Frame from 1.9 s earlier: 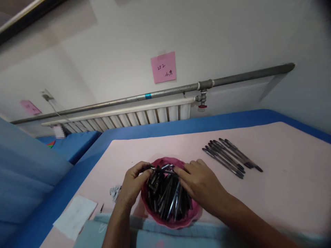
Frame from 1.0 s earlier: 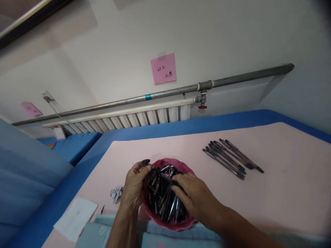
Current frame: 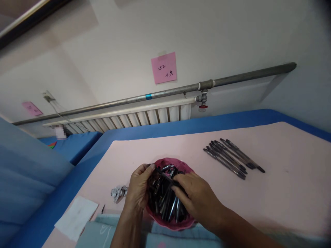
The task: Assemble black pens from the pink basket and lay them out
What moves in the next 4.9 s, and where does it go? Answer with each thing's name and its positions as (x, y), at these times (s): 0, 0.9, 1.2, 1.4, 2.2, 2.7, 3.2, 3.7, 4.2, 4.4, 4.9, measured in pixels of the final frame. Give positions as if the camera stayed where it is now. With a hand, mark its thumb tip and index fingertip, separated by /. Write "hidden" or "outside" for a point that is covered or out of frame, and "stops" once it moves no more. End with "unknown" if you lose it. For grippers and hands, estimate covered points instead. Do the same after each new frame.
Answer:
black pen with clear barrel: (167, 177) (165, 173) (166, 174) (167, 174) (177, 164) (172, 170) (164, 175) (170, 176) (236, 154) hidden hidden
black pen cap: hidden hidden hidden hidden hidden (148, 167) (141, 163) (154, 166) (226, 144) hidden hidden
left hand: (155, 164)/(153, 168) (153, 163)/(152, 163) (154, 164)/(153, 164) (155, 164)/(154, 164) (157, 189)/(157, 185) (152, 170)/(149, 171) (143, 164)/(142, 163) (159, 169)/(156, 168) (158, 170)/(156, 167) (157, 169)/(157, 169) (166, 185)/(171, 186)
right hand: (175, 185)/(175, 188) (175, 184)/(171, 176) (175, 184)/(171, 176) (176, 179)/(173, 183) (181, 166)/(184, 172) (177, 173)/(174, 177) (175, 179)/(172, 183) (178, 180)/(175, 182) (240, 155)/(238, 160) (234, 154)/(231, 154) (191, 176)/(186, 176)

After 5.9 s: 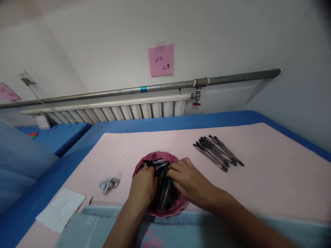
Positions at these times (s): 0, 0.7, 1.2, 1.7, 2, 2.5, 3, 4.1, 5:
clear pen barrel: hidden (176, 181) (189, 161) (191, 165) (194, 166) (181, 169) (148, 184) (153, 188) (147, 183)
thin black ink refill: hidden hidden (151, 163) (149, 161) (151, 162) (156, 163) (143, 167) hidden hidden
left hand: (156, 176)/(158, 175) (153, 177)/(156, 176) (155, 165)/(153, 164) (152, 161)/(150, 160) (152, 163)/(150, 161) (157, 163)/(157, 162) (143, 159)/(147, 158) (167, 169)/(165, 170) (142, 160)/(145, 157)
right hand: (175, 178)/(171, 182) (177, 167)/(171, 166) (175, 165)/(176, 162) (174, 167)/(175, 163) (175, 166)/(175, 162) (173, 172)/(171, 158) (186, 169)/(180, 172) (174, 173)/(167, 170) (180, 169)/(176, 173)

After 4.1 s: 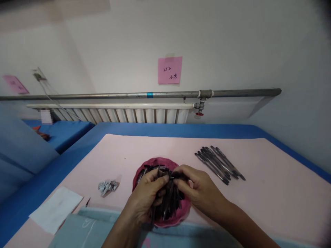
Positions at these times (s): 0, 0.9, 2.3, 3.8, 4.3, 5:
clear pen barrel: (155, 194) (150, 189) (155, 174) (160, 171) (159, 171) (146, 182)
left hand: (171, 176)/(168, 176) (145, 164)/(149, 162) (150, 161)/(149, 159) (157, 164)/(157, 163) (156, 163)/(156, 165) (150, 160)/(152, 164)
right hand: (177, 180)/(170, 177) (184, 177)/(179, 181) (171, 186)/(166, 184) (175, 181)/(169, 173) (175, 180)/(169, 175) (168, 193)/(167, 191)

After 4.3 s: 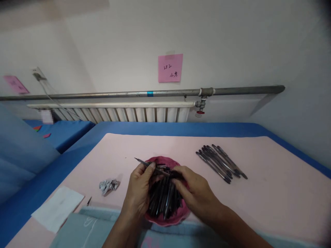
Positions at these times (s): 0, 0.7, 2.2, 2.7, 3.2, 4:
clear pen barrel: (159, 170) (146, 182) (170, 182) (168, 186) (167, 188) (164, 189)
black rubber pen grip: hidden hidden (179, 166) (177, 171) (173, 175) (172, 175)
left hand: (157, 162)/(157, 164) (151, 159)/(153, 163) (173, 175)/(173, 185) (171, 180)/(174, 177) (171, 180)/(173, 175) (170, 179)/(171, 171)
right hand: (176, 180)/(170, 174) (169, 192)/(168, 190) (181, 165)/(182, 161) (181, 170)/(181, 157) (178, 173)/(178, 163) (171, 180)/(172, 171)

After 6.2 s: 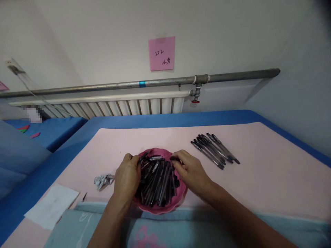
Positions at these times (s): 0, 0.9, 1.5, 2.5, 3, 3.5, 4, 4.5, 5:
clear pen barrel: (136, 169) hidden hidden (139, 166) (152, 173) (165, 175) (163, 178) stops
black rubber pen grip: (143, 158) hidden hidden (134, 148) (149, 154) (169, 163) stops
silver cone pen tip: hidden hidden hidden hidden hidden (177, 151) (174, 155) stops
left hand: (139, 162)/(141, 163) (143, 162)/(147, 165) (142, 162)/(145, 164) (150, 158)/(148, 161) (163, 162)/(161, 165) (171, 169)/(171, 166) (171, 171)/(173, 171) (171, 170)/(170, 175) (171, 168)/(171, 173)
right hand: (175, 161)/(170, 161) (175, 162)/(170, 163) (174, 163)/(169, 163) (170, 165)/(165, 161) (170, 170)/(164, 165) (179, 150)/(177, 147) (175, 156)/(173, 153) (173, 158)/(173, 151) (172, 156)/(171, 157)

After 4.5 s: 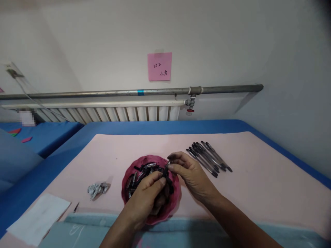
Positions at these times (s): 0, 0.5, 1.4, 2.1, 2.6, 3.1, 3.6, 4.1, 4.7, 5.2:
clear pen barrel: (159, 186) (159, 185) (160, 186) (159, 185) (161, 178) (173, 178) (172, 181) (168, 190) (170, 180) (170, 171)
black rubber pen grip: (165, 172) (164, 171) (165, 173) (165, 172) (166, 166) (173, 161) (171, 162) hidden hidden hidden
silver cone pen tip: (169, 163) (167, 164) (167, 165) (167, 165) (171, 158) (174, 152) (170, 153) hidden hidden hidden
black pen cap: hidden hidden hidden hidden hidden hidden hidden (136, 162) (137, 161) (150, 166)
left hand: (167, 177)/(165, 183) (166, 176)/(166, 181) (166, 177)/(165, 183) (166, 177)/(166, 184) (160, 173)/(164, 172) (136, 175)/(137, 176) (136, 174)/(138, 176) (139, 162)/(140, 162) (140, 163)/(141, 157) (145, 172)/(152, 164)
right hand: (169, 166)/(169, 158) (168, 163)/(167, 164) (168, 164)/(167, 165) (167, 165)/(167, 166) (168, 161)/(166, 164) (171, 157)/(171, 163) (169, 158)/(164, 158) (157, 181)/(150, 169) (160, 177)/(152, 169) (168, 171)/(161, 166)

